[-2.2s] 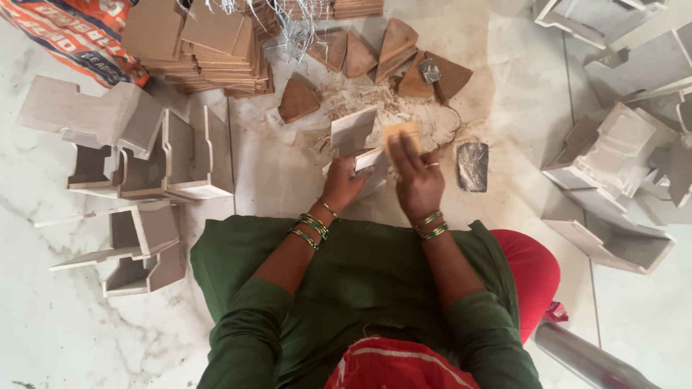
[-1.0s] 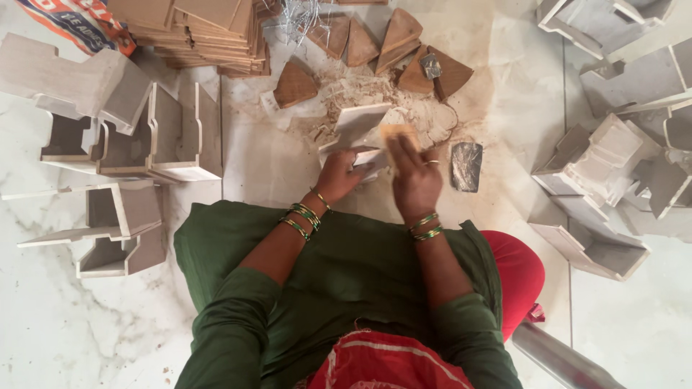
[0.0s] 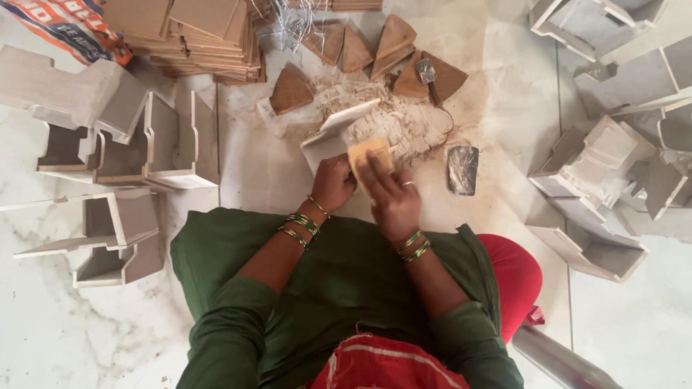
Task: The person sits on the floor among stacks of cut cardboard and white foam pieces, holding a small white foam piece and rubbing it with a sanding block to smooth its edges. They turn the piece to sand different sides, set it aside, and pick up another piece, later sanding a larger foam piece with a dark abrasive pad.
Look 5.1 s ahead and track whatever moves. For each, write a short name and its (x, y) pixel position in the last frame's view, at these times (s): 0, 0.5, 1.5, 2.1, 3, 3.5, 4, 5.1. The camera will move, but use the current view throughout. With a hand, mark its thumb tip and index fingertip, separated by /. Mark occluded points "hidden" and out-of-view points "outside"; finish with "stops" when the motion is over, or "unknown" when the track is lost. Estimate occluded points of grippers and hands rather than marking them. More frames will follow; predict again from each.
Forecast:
white foam holder: (337, 140) (334, 143) (338, 137) (332, 138) (334, 141) (357, 140) (355, 142) (343, 142)
orange-backed sandpaper piece: (370, 158) (380, 148) (413, 139) (400, 141) (401, 140) (403, 147) (411, 135) (365, 156)
right hand: (392, 187)/(369, 158) (399, 179)/(380, 150) (416, 170)/(401, 141) (401, 170)/(396, 143) (409, 176)/(394, 146) (404, 164)/(407, 138) (406, 177)/(404, 139) (384, 186)/(367, 152)

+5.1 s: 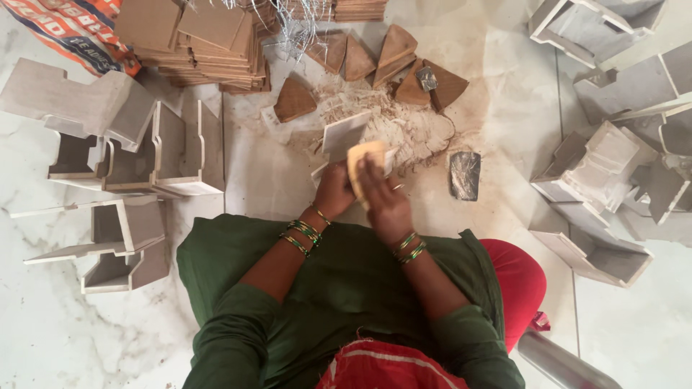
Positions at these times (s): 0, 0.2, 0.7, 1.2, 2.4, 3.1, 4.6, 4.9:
white foam holder: (346, 149) (346, 154) (347, 152) (347, 147) (344, 149) (344, 148) (353, 154) (357, 158)
orange-backed sandpaper piece: (368, 162) (397, 145) (391, 145) (364, 166) (382, 167) hidden (413, 134) (407, 154)
left hand: (366, 178)/(366, 159) (365, 178)/(365, 158) (366, 178)/(366, 158) (367, 177)/(367, 162) (363, 175)/(369, 156) (362, 174)/(365, 153) (372, 198)/(385, 189) (374, 205)/(386, 196)
right hand: (387, 192)/(370, 158) (396, 183)/(386, 149) (392, 182)/(380, 153) (381, 189)/(364, 163) (387, 198)/(361, 165) (409, 189)/(392, 147) (403, 164)/(411, 141) (402, 162)/(404, 157)

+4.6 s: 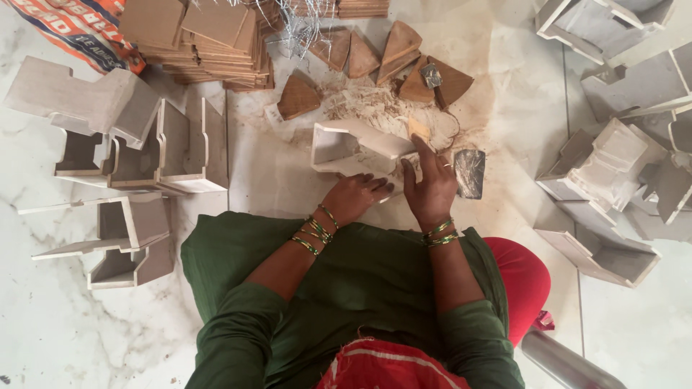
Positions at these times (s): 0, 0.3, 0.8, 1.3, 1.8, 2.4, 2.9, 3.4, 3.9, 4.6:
white foam holder: (357, 151) (361, 155) (359, 175) (354, 164) (348, 161) (370, 155) (355, 151) (353, 155) (351, 155) (346, 150)
orange-backed sandpaper piece: (417, 132) (411, 152) (391, 160) (405, 137) (411, 162) (400, 157) (388, 143) (396, 147) (385, 148) (367, 154)
left hand: (375, 196)/(388, 187) (378, 202)/(389, 194) (358, 173)/(368, 145) (343, 166)/(367, 139) (361, 164)/(381, 142) (379, 173)/(367, 147) (369, 162)/(361, 154) (378, 174)/(374, 161) (370, 179)/(370, 164) (361, 176)/(363, 163)
right hand: (407, 162)/(414, 139) (406, 160)/(408, 155) (395, 175)/(392, 166) (421, 171)/(410, 143) (395, 170)/(401, 162) (402, 170)/(406, 166) (399, 172)/(388, 145) (397, 172)/(385, 146) (391, 179)/(381, 148) (382, 182)/(370, 154)

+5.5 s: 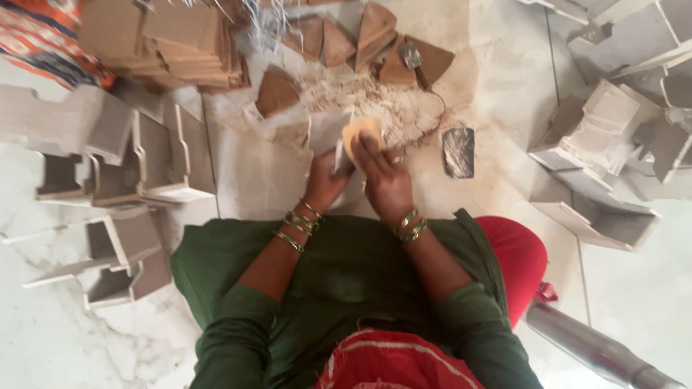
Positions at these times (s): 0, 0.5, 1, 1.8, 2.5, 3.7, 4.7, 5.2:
white foam holder: (333, 146) (339, 145) (343, 145) (346, 136) (350, 139) (352, 141) (328, 135) (326, 133)
orange-backed sandpaper piece: (362, 137) (372, 130) (375, 130) (368, 138) (387, 123) (398, 118) (413, 111) (376, 138)
left hand: (357, 163)/(356, 150) (362, 159)/(361, 145) (371, 154)/(368, 139) (368, 158)/(366, 142) (371, 156)/(367, 142) (371, 155)/(366, 139) (355, 159)/(365, 140) (352, 160)/(359, 145)
right hand: (379, 168)/(361, 138) (384, 161)/(364, 131) (392, 156)/(371, 128) (387, 163)/(364, 136) (395, 158)/(375, 126) (401, 153)/(381, 121) (427, 143)/(406, 118) (396, 158)/(372, 141)

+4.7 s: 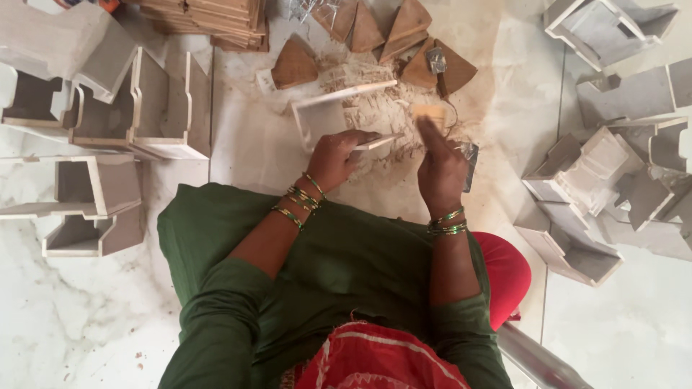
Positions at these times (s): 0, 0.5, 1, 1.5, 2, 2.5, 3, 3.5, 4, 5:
orange-backed sandpaper piece: (428, 117) (386, 136) (392, 141) (391, 139) (374, 142) (383, 139) (406, 145) (395, 138) (400, 140) (373, 144)
left hand: (359, 152)/(374, 135) (355, 152)/(365, 138) (353, 156)/(364, 147) (351, 155)/(363, 147) (351, 156)/(356, 147) (350, 155)/(360, 145) (349, 157)/(363, 145) (349, 154)/(363, 141) (346, 154)/(364, 142) (347, 156)/(356, 148)
right hand: (433, 150)/(420, 122) (401, 159)/(382, 138) (397, 163)/(378, 143) (397, 164)/(377, 141) (392, 169)/(370, 146) (399, 166)/(379, 146) (410, 166)/(392, 146) (404, 162)/(387, 140) (409, 160)/(391, 141) (393, 170)/(372, 151)

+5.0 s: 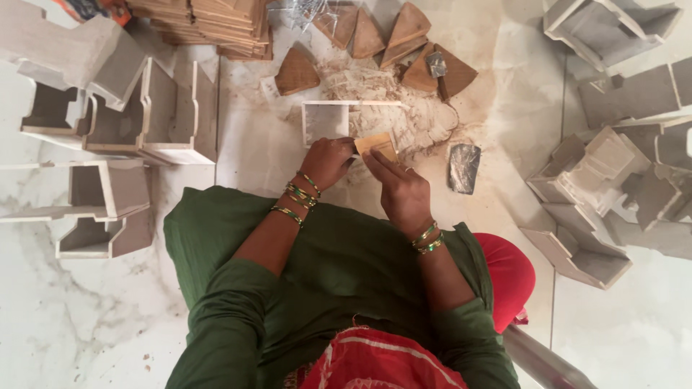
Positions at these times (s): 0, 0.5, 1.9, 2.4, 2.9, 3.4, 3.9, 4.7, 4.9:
orange-backed sandpaper piece: (375, 147) (371, 145) (397, 150) (376, 144) (365, 147) (402, 156) (413, 160) (367, 172) (367, 172)
right hand: (395, 172)/(374, 154) (394, 174)/(373, 154) (398, 168)/(381, 152) (393, 174)/(374, 154) (391, 177)/(372, 159) (406, 179)/(393, 167) (419, 177)/(407, 163) (373, 186)/(366, 147) (375, 186)/(366, 147)

